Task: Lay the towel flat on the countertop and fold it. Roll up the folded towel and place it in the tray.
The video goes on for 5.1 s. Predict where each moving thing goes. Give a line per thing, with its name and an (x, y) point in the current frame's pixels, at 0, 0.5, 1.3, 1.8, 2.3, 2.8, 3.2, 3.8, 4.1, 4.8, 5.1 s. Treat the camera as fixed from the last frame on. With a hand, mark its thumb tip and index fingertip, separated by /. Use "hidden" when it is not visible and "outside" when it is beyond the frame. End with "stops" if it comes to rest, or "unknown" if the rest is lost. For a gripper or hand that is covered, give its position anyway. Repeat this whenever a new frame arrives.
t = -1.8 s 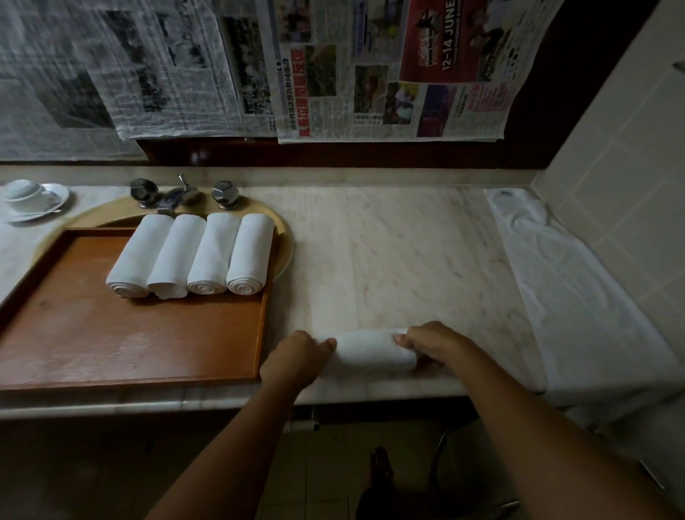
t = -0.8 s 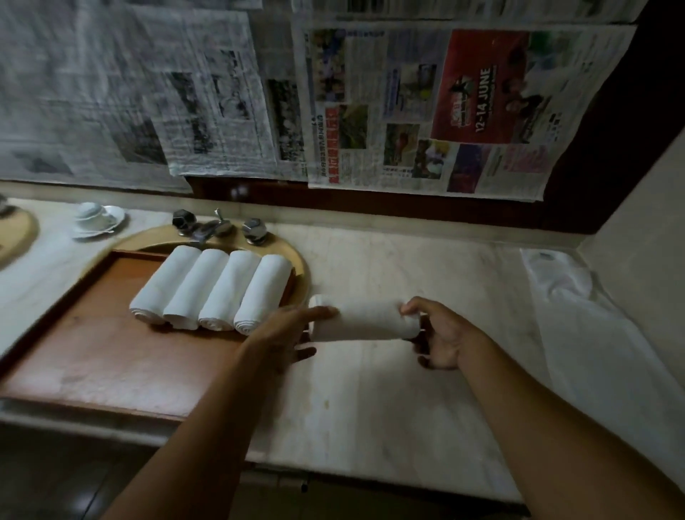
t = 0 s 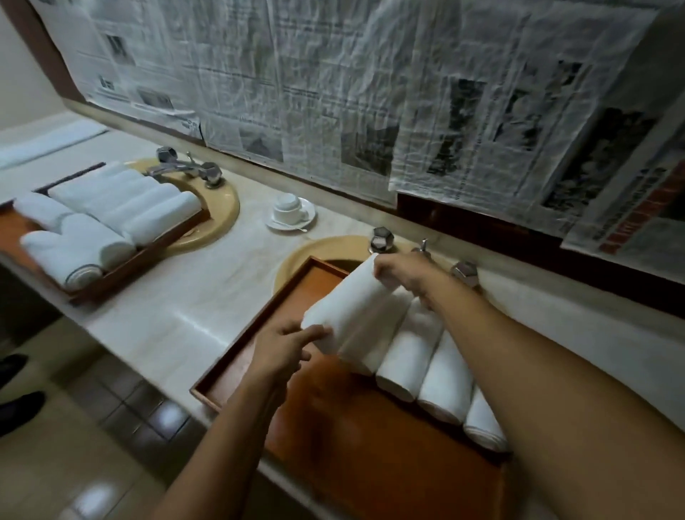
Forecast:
rolled white towel: (349, 303) (338, 306) (341, 318) stops
left hand: (329, 328)/(322, 328) (329, 324)/(319, 344) (407, 300)/(397, 297) outside outside outside outside outside unknown
right hand: (374, 269)/(383, 275) (347, 272)/(360, 282) (433, 288)/(432, 293) outside outside outside outside unknown

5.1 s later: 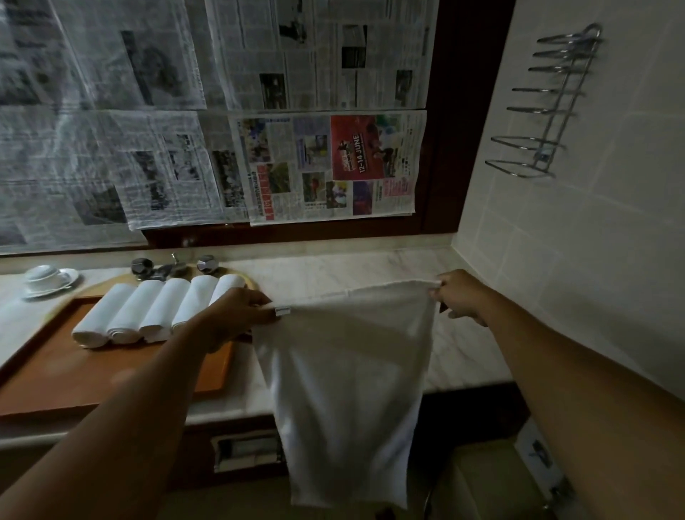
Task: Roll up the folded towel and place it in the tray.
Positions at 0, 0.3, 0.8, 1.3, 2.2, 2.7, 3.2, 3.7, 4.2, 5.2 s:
white hand towel with label: (347, 391) (343, 360) (346, 289) (349, 312) (347, 295) (352, 312) (352, 320) (354, 323) (351, 318) (351, 317)
left hand: (283, 315)/(278, 313) (280, 283)/(272, 282) (285, 230)/(286, 237) (328, 294)/(314, 282) (331, 273)/(319, 262) (335, 295)/(325, 286) (334, 314)/(322, 304) (332, 329)/(324, 315) (338, 343)/(323, 325) (335, 344)/(318, 341)
right hand: (433, 290)/(429, 298) (438, 271)/(428, 276) (402, 230)/(398, 232) (356, 289)/(363, 282) (365, 264)/(372, 258) (377, 294)/(385, 288) (385, 323)/(395, 317) (405, 345)/(415, 338) (393, 356)/(404, 342) (375, 337)/(388, 337)

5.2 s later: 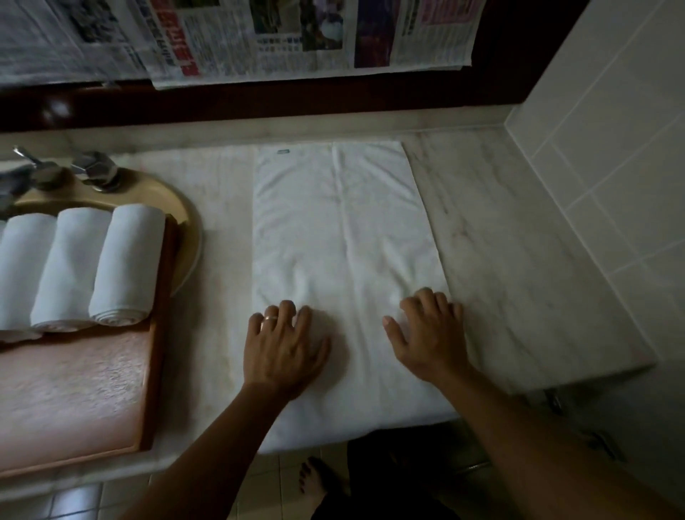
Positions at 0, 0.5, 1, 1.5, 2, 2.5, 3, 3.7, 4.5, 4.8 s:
white hand towel with label: (351, 289) (350, 298) (350, 277) (351, 260) (346, 257) (326, 247) (301, 266) (301, 257) (309, 263) (312, 263)
left hand: (326, 337)/(299, 320) (323, 313)/(292, 279) (407, 248)/(394, 255) (436, 234)/(427, 236) (396, 220)/(401, 229) (309, 207)/(324, 226) (254, 251)/(259, 259) (282, 190)/(273, 167) (292, 208)/(283, 186) (285, 204)/(273, 181)
right hand: (389, 320)/(407, 312) (390, 314)/(404, 277) (413, 196)/(412, 199) (401, 153)/(398, 148) (392, 130)/(389, 125) (307, 119)/(307, 116) (258, 161)/(262, 164) (299, 184)/(307, 166) (316, 212)/(329, 194) (313, 208)/(328, 189)

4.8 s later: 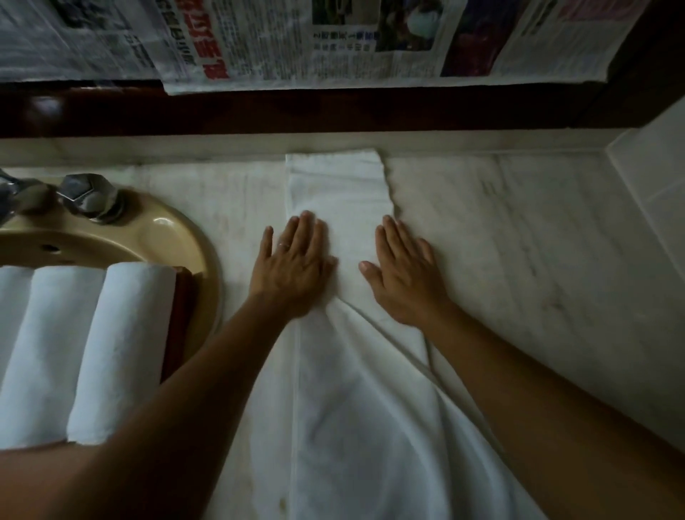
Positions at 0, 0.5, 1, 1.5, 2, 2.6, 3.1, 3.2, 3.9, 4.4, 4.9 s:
white hand towel with label: (362, 338) (362, 348) (372, 367) (377, 364) (379, 386) (356, 389) (354, 405) (355, 402) (351, 395) (366, 401) (349, 375)
left hand: (330, 255)/(315, 219) (342, 302)/(320, 260) (363, 376)/(332, 319) (400, 407)/(380, 376) (516, 490)/(514, 496) outside outside outside outside outside (262, 517)/(268, 512)
right hand: (365, 262)/(383, 231) (372, 291)/(382, 261) (372, 324)/(377, 288) (373, 286)/(375, 275) (404, 302)/(410, 307) (294, 350)/(317, 356) (285, 397)/(275, 386) (282, 395)/(279, 381) (252, 393)/(248, 375) (293, 360)/(284, 352) (275, 351)/(280, 349)

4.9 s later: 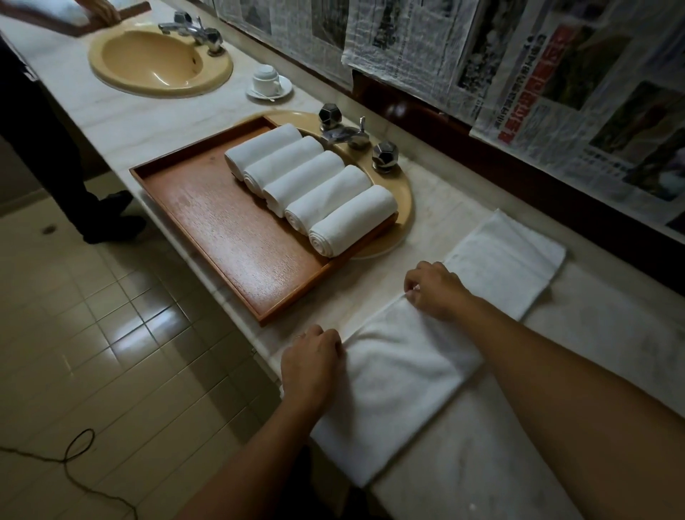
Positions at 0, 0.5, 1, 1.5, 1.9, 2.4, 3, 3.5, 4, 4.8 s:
white hand towel with label: (433, 338) (426, 342) (429, 343) (442, 347) (436, 333) (453, 323) (450, 325) (441, 337) (440, 342) (456, 325)
left hand: (336, 343)/(337, 347) (321, 355)/(316, 357) (348, 335)/(350, 340) (454, 311)/(457, 285) (461, 290)/(467, 261) (485, 252)/(487, 225) (466, 276)/(474, 256) (457, 298)/(466, 271) (459, 305)/(469, 278) (429, 338)/(444, 304)
right hand: (405, 287)/(407, 291) (430, 286)/(422, 283) (413, 289)/(414, 289) (474, 310)/(488, 298) (473, 308)/(498, 301) (510, 274)/(540, 272) (501, 309)/(533, 306) (485, 317)/(517, 319) (477, 317)/(512, 314) (451, 354)/(486, 345)

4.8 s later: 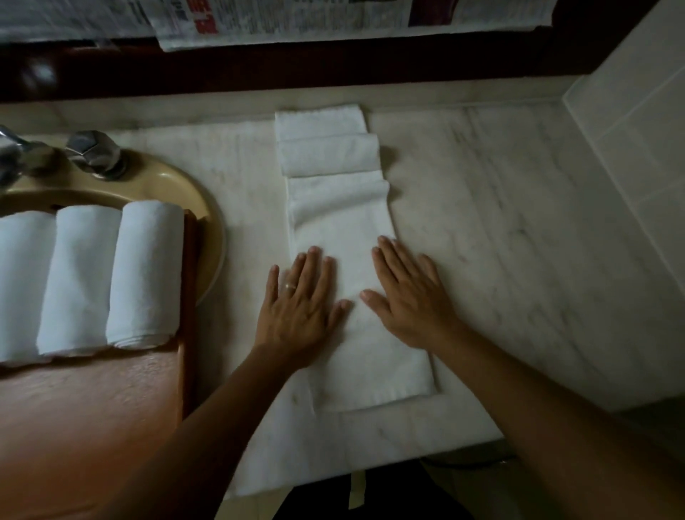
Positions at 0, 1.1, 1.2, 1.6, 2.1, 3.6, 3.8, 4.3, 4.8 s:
white hand towel with label: (348, 263) (370, 321) (372, 324) (376, 332) (373, 320) (376, 332) (382, 337) (377, 330) (378, 337)
left hand: (343, 300)/(322, 255) (350, 494)/(359, 461) (348, 496)/(361, 472) (354, 456)/(362, 437) (338, 477)/(356, 455) (338, 495)/(348, 474) (360, 473)/(358, 455) (354, 465)/(358, 465) (366, 473)/(363, 439)
right hand: (368, 290)/(381, 251) (433, 456)/(440, 439) (434, 458)/(443, 456) (444, 429)/(444, 433) (468, 454)/(446, 438) (448, 466)/(454, 451) (450, 440)/(449, 438) (452, 425)/(457, 435) (449, 441)/(439, 425)

